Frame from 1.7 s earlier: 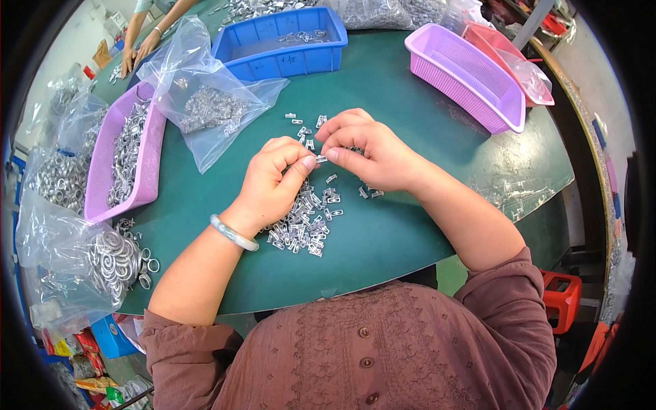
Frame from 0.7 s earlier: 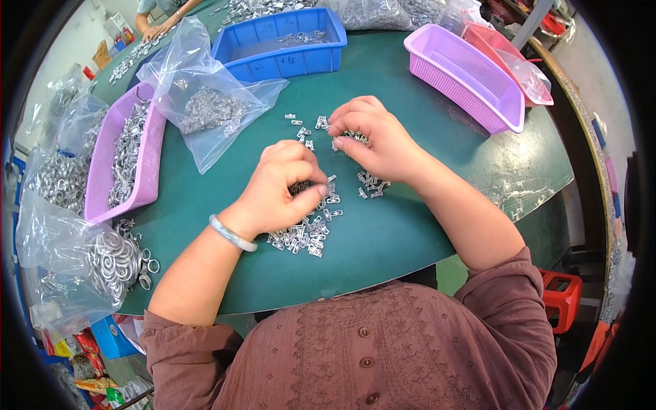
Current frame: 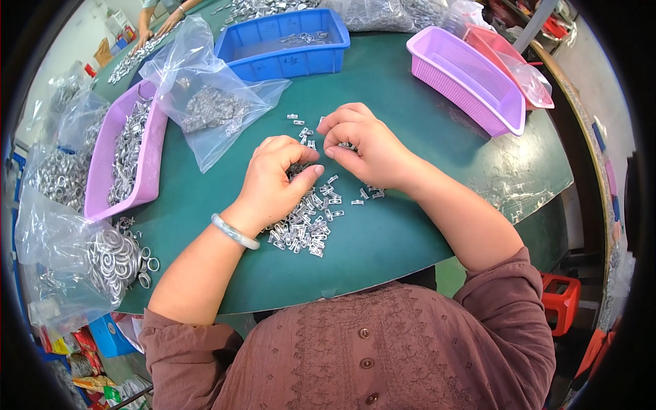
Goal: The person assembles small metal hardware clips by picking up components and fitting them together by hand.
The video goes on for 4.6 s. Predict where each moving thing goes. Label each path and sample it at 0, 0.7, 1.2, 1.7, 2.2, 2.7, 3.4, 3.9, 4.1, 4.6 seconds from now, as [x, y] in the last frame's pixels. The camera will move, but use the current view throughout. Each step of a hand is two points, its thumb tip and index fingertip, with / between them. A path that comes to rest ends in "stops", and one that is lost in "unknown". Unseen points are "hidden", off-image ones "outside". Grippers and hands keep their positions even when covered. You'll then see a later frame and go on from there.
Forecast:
left hand: [311, 171]/[312, 163] [287, 158]/[286, 152] [301, 155]/[299, 155] [307, 156]/[312, 165] [313, 162]/[313, 163] [315, 169]/[312, 164] [299, 165]/[297, 164] [310, 165]/[309, 161] stops
right hand: [332, 153]/[330, 150] [325, 160]/[317, 155] [322, 160]/[315, 151] [328, 152]/[331, 148] [330, 159]/[330, 152] [331, 161]/[330, 151] [329, 153]/[324, 149] [328, 160]/[326, 155] stops

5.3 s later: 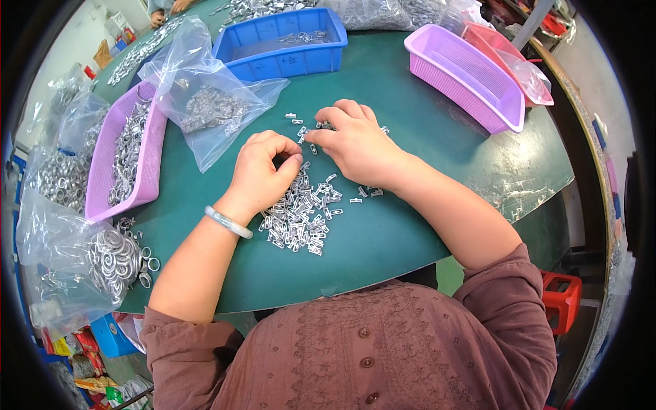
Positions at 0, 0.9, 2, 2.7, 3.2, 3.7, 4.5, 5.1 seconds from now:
left hand: [296, 159]/[295, 155] [310, 161]/[307, 156] [312, 164]/[310, 159] [300, 162]/[300, 158] [299, 156]/[304, 147] [299, 160]/[301, 153] [302, 155]/[300, 158] [306, 158]/[307, 154]
right hand: [328, 149]/[313, 138] [330, 157]/[327, 152] [331, 160]/[329, 152] [337, 142]/[326, 133] [327, 150]/[315, 141] [323, 157]/[321, 155] stops

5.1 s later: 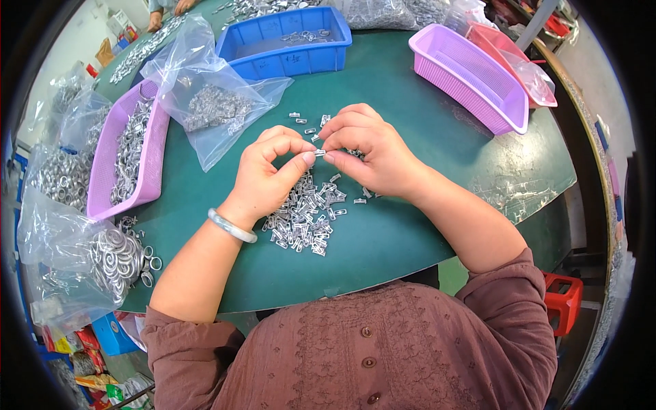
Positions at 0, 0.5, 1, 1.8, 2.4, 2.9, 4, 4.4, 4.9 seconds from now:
small silver metal clip: [320, 153] [321, 153] [321, 151] [293, 117] hidden hidden hidden hidden hidden
small silver metal clip: hidden hidden hidden [316, 138] [316, 138] [314, 137] [338, 139] [340, 143] hidden
left hand: [309, 158]/[310, 153] [310, 160]/[312, 152] [310, 158]/[312, 157] [289, 123]/[285, 126] [290, 80]/[291, 75] [307, 141]/[302, 137] [322, 143]/[323, 149] [327, 154]/[323, 154] [320, 180]/[313, 174]
right hand: [330, 159]/[327, 152] [332, 158]/[329, 152] [332, 155]/[331, 146] [351, 125]/[348, 120] [351, 127]/[345, 122] [344, 137]/[340, 130] [345, 147]/[346, 140] stops

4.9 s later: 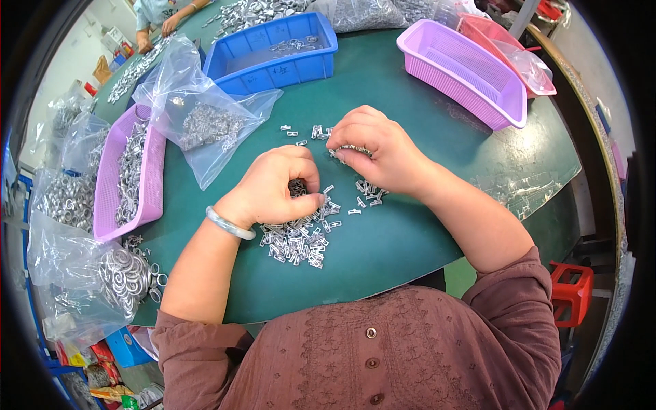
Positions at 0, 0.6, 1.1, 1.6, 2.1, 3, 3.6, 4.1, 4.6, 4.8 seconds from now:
left hand: [314, 192]/[306, 187] [299, 149]/[292, 144] [306, 149]/[304, 145] [315, 156]/[313, 155] [319, 164]/[313, 166] [287, 139]/[286, 131] [314, 161]/[311, 151] [314, 166]/[309, 162] [298, 138]/[293, 127] [298, 142]/[297, 125]

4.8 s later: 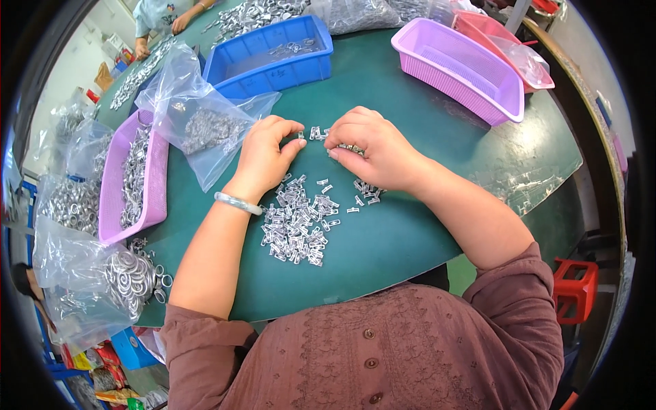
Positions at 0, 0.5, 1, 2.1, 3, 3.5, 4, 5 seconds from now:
small silver metal clip: [301, 136] [325, 154] [326, 152] hidden hidden hidden hidden hidden
small silver metal clip: [353, 209] [353, 209] [353, 209] [352, 209] [366, 208] [361, 227] [353, 246] [353, 246]
left hand: [300, 143]/[299, 126] [319, 163]/[326, 127] [321, 167]/[316, 162] [321, 204]/[329, 195] [351, 211]/[353, 205] [351, 227]/[352, 220] [350, 204]/[352, 199] [356, 218]/[356, 210]
right hand: [335, 153]/[331, 146] [334, 157]/[333, 151] [334, 159]/[334, 151] [364, 207]/[361, 202] [373, 216]/[373, 206] [380, 217]/[379, 209] [376, 208]/[374, 201] [378, 217]/[381, 209]

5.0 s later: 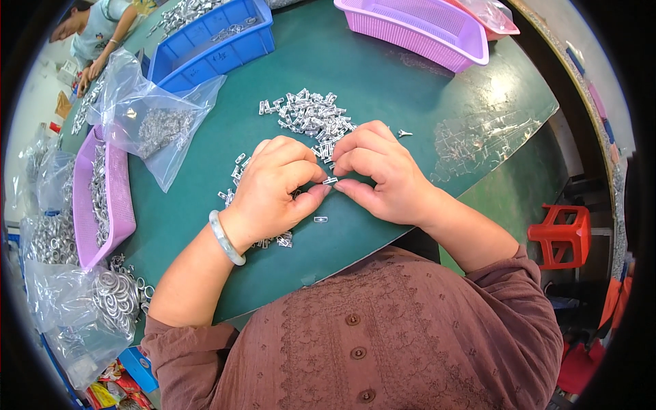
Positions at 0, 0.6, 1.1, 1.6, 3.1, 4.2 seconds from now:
small silver metal clip: [330, 180] [326, 205] stops
small silver metal clip: hidden [335, 168] [331, 180] [329, 179] [326, 194] [326, 194]
left hand: [320, 189]/[318, 180] [314, 197]/[314, 185] [324, 192]/[321, 179] [320, 186]/[318, 179] [319, 187]/[317, 179] [309, 180]/[303, 178]
right hand: [344, 184]/[344, 175] [346, 170]/[345, 164] [343, 178]/[344, 174] [345, 179]/[341, 171] [341, 179]/[340, 170] [268, 53]/[273, 44]

